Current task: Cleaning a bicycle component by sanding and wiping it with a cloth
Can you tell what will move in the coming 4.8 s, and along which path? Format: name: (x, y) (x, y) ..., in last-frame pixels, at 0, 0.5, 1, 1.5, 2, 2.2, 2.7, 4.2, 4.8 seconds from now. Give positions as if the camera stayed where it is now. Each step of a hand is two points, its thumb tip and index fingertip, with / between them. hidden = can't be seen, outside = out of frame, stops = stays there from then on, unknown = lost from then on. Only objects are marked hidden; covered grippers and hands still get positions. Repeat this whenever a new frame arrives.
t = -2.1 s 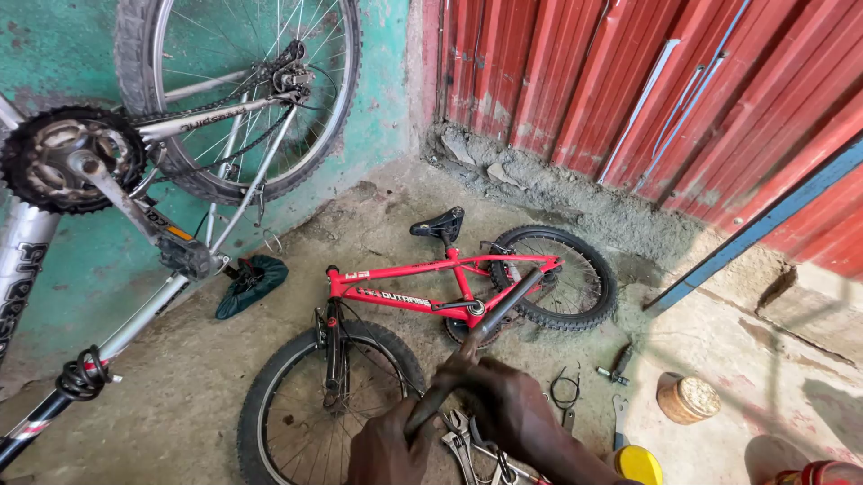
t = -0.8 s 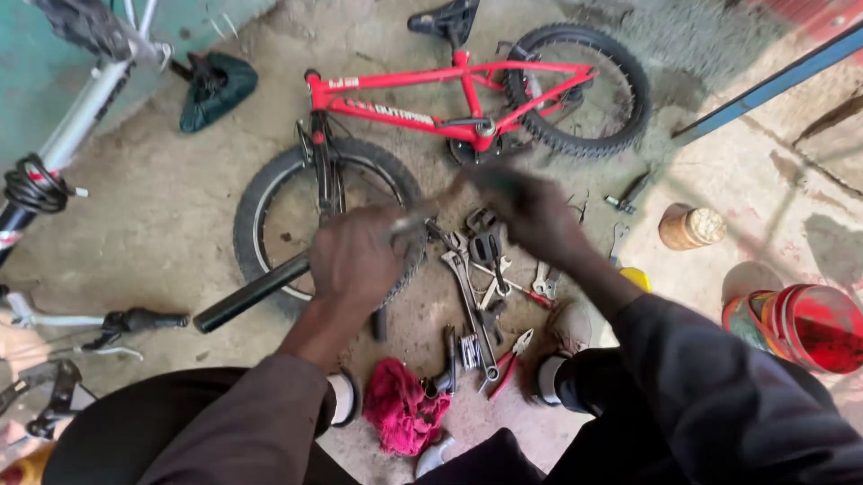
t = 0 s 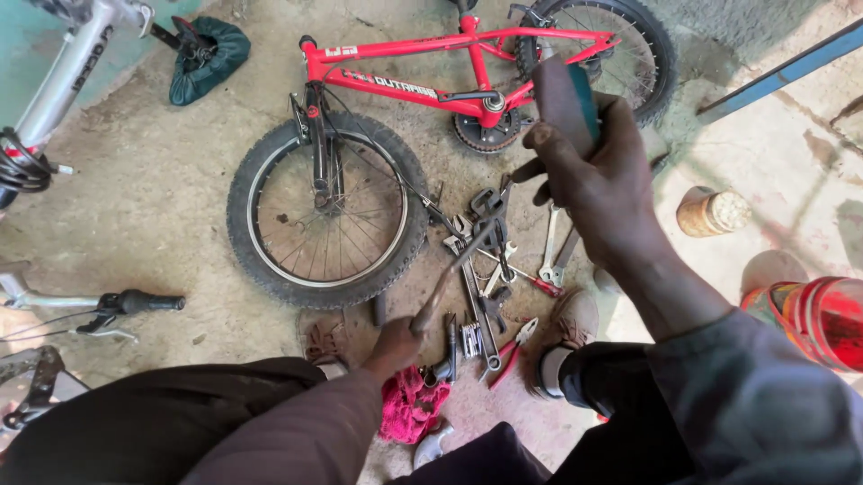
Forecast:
rusty black handlebar: (422, 321) (445, 295) (440, 320) stops
folded teal-backed sandpaper: (568, 105) (572, 115) (583, 109) (582, 92) (536, 144) (469, 187) (482, 151) (435, 186) (456, 132)
rusty bicycle quill stem: (446, 364) (449, 355) (451, 347) (485, 316) (447, 210) (438, 221) (405, 215) (239, 286) (288, 276)
left hand: (428, 339)/(423, 331) (463, 337)/(471, 306) (433, 331)/(427, 336) (470, 267)/(470, 255) (465, 201)/(456, 195) (464, 207)/(463, 183) (389, 165)/(425, 170) (355, 158)/(358, 106) (342, 166)/(363, 102)
right hand: (541, 129)/(569, 101) (547, 144)/(564, 125) (560, 132)/(582, 121) (563, 111)/(585, 81) (521, 154)/(508, 133) (459, 200)/(449, 150) (470, 163)/(466, 124) (419, 183)/(412, 171) (457, 145)/(442, 134)

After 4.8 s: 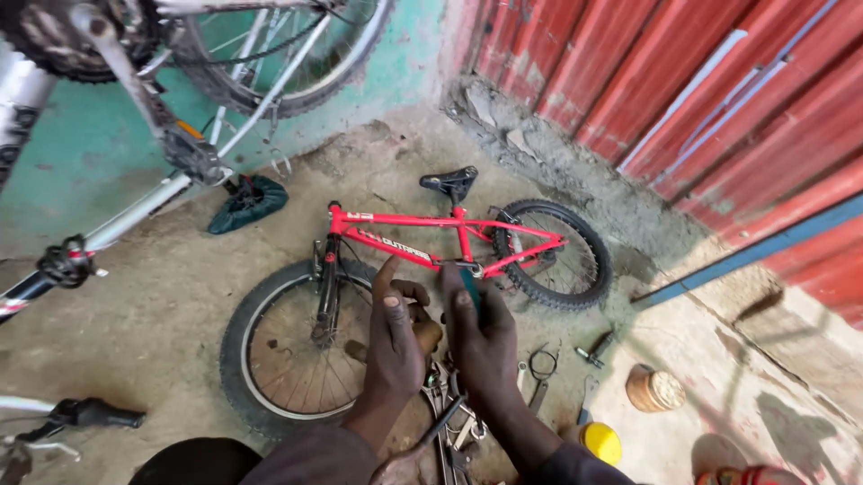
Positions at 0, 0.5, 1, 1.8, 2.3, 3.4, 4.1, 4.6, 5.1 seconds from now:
folded teal-backed sandpaper: (460, 288) (460, 304) (449, 312) (449, 315) (455, 303) (452, 292) (433, 319) (485, 280) (433, 322)
rusty bicycle quill stem: (405, 344) (427, 332) (407, 315) (383, 292) (388, 297) (372, 306) (359, 307) (375, 309) (374, 307)
left hand: (388, 298)/(400, 260) (401, 295)/(423, 288) (396, 283)/(411, 313) (363, 260)/(391, 307) (388, 267)/(391, 304) (339, 271)/(378, 314) (331, 275)/(355, 310) (334, 274)/(372, 302) (339, 280)/(374, 307)
right hand: (460, 296)/(450, 288) (467, 313)/(454, 305) (455, 320)/(442, 303) (445, 320)/(446, 314) (450, 303)/(445, 297) (449, 291)/(450, 289) (427, 322)/(431, 316) (483, 291)/(484, 280) (426, 329)/(430, 304)

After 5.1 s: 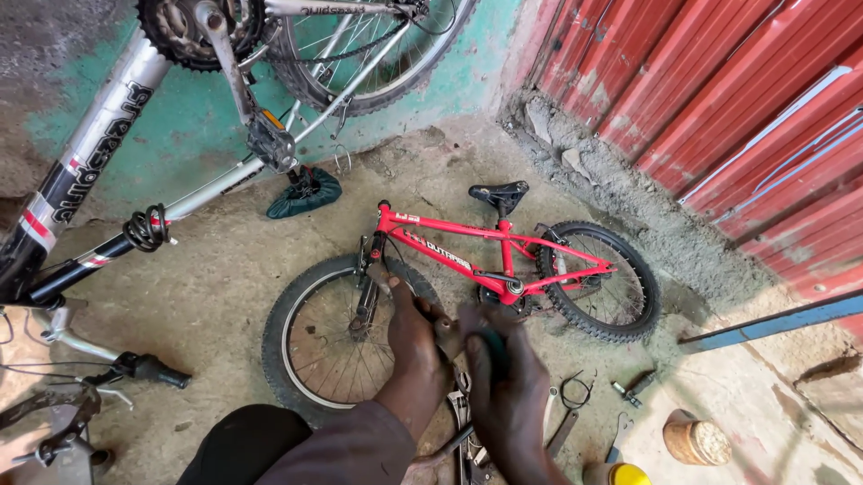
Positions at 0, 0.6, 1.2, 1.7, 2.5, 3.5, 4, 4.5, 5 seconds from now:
folded teal-backed sandpaper: (483, 334) (499, 338) (490, 339) (486, 346) (483, 335) (493, 350) (485, 356) (482, 364) (489, 349)
rusty bicycle quill stem: (421, 310) (435, 313) (437, 300) (436, 292) (448, 297) (434, 284) (452, 298) (444, 289) (465, 301)
left hand: (391, 279)/(421, 310) (417, 284)/(427, 294) (439, 278)/(455, 269) (445, 276)/(453, 265) (457, 280)/(460, 275) (433, 264)/(442, 281) (466, 287)/(462, 297) (449, 273)/(447, 282) (461, 285)/(461, 303)
right hand: (475, 340)/(482, 316) (500, 348)/(501, 318) (485, 338)/(481, 315) (483, 347)/(480, 323) (479, 336)/(476, 309) (488, 371)/(508, 325) (483, 365)/(497, 380) (476, 372)/(492, 382) (486, 355)/(499, 367)

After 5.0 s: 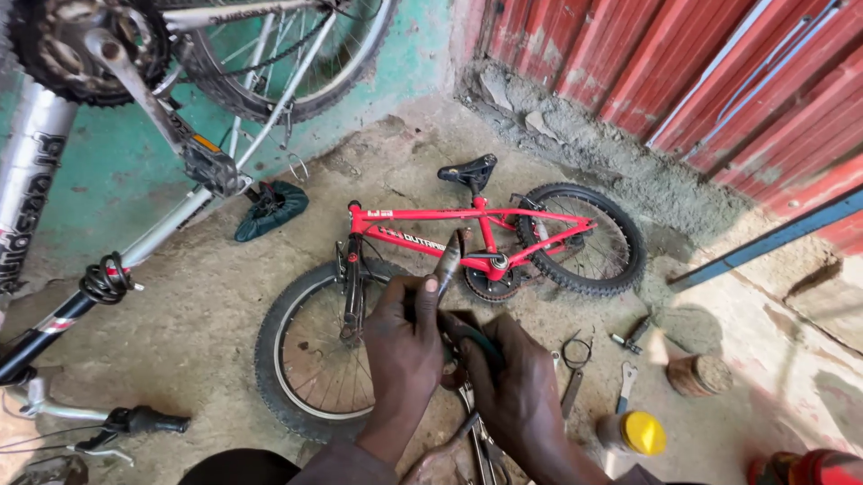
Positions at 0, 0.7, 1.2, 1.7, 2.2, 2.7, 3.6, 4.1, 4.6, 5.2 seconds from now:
folded teal-backed sandpaper: (472, 339) (466, 335) (503, 340) (475, 340) (476, 331) (481, 305) (482, 342) (480, 330) (469, 342) (471, 314)
rusty bicycle quill stem: (437, 296) (437, 301) (409, 307) (411, 299) (418, 294) (426, 297) (418, 298) (421, 298) (405, 299) (408, 295)
left hand: (429, 281)/(435, 299) (418, 280)/(427, 301) (401, 296)/(407, 285) (404, 282)/(424, 281) (421, 289)/(430, 312) (435, 292)/(439, 315) (413, 282)/(427, 294) (432, 292)/(436, 310) (410, 287)/(418, 295) (415, 289)/(418, 311)
right hand: (470, 347)/(485, 356) (466, 341)/(481, 362) (506, 347)/(511, 313) (476, 350)/(491, 295) (466, 332)/(484, 351) (481, 303)/(496, 328) (479, 347)/(480, 331) (472, 331)/(469, 306) (459, 344)/(457, 317) (462, 313)/(457, 294)

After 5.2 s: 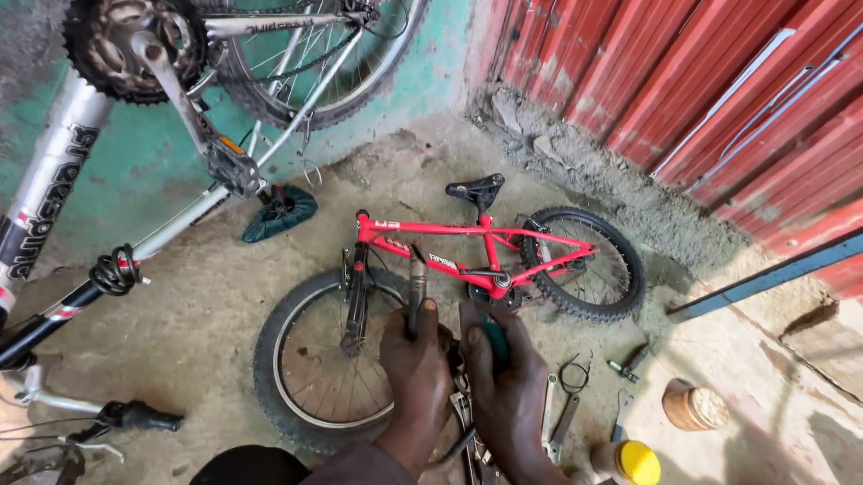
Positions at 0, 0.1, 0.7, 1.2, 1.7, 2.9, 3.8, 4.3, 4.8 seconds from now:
folded teal-backed sandpaper: (484, 333) (479, 351) (486, 353) (507, 348) (489, 353) (477, 367) (493, 359) (494, 361) (488, 371)
rusty bicycle quill stem: (419, 310) (414, 309) (419, 292) (392, 294) (420, 304) (432, 307) (417, 313) (425, 322) (420, 321)
left hand: (426, 305)/(427, 326) (420, 303)/(426, 327) (425, 288)/(425, 310) (389, 281)/(400, 296) (413, 285)/(425, 310) (444, 296)/(436, 318) (395, 289)/(425, 288) (423, 306)/(430, 344) (412, 300)/(439, 341)
right hand: (476, 331)/(471, 312) (469, 352)/(464, 330) (475, 351)/(473, 330) (498, 350)/(497, 323) (485, 357)/(490, 352) (473, 368)/(497, 387) (488, 359)/(502, 321) (480, 356)/(479, 340) (484, 373)/(480, 360)

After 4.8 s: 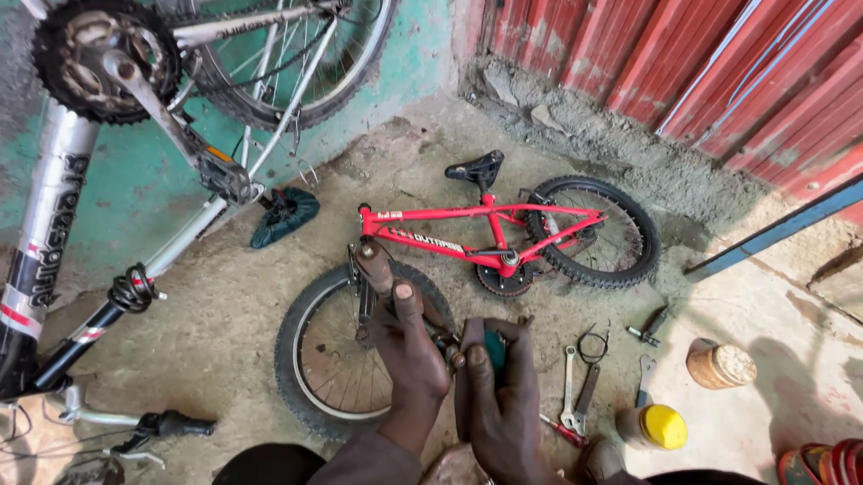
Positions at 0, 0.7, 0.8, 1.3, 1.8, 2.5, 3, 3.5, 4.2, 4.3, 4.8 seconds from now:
folded teal-backed sandpaper: (484, 349) (489, 353) (482, 361) (496, 316) (479, 349) (494, 351) (492, 340) (493, 340) (478, 367) (483, 341) (472, 380)
rusty bicycle quill stem: (411, 307) (406, 316) (404, 316) (403, 316) (390, 315) (384, 309) (403, 304) (417, 316) (408, 309) (422, 309) (399, 307)
left hand: (400, 287)/(434, 325) (383, 285)/(419, 312) (378, 285)/(407, 315) (431, 282)/(411, 312) (416, 283)/(398, 294) (396, 269)/(396, 294) (395, 271)/(418, 298) (407, 290)/(431, 307) (404, 287)/(429, 312) (444, 295)/(443, 312) (369, 281)/(402, 299)
right hand: (479, 352)/(475, 339) (483, 356)/(485, 340) (470, 361)/(475, 343) (492, 308)/(496, 307) (473, 342)/(478, 341) (484, 344)/(487, 336) (488, 335)/(488, 317) (481, 337)/(476, 327) (470, 369)/(465, 349) (474, 343)/(475, 320) (464, 376)/(457, 364)

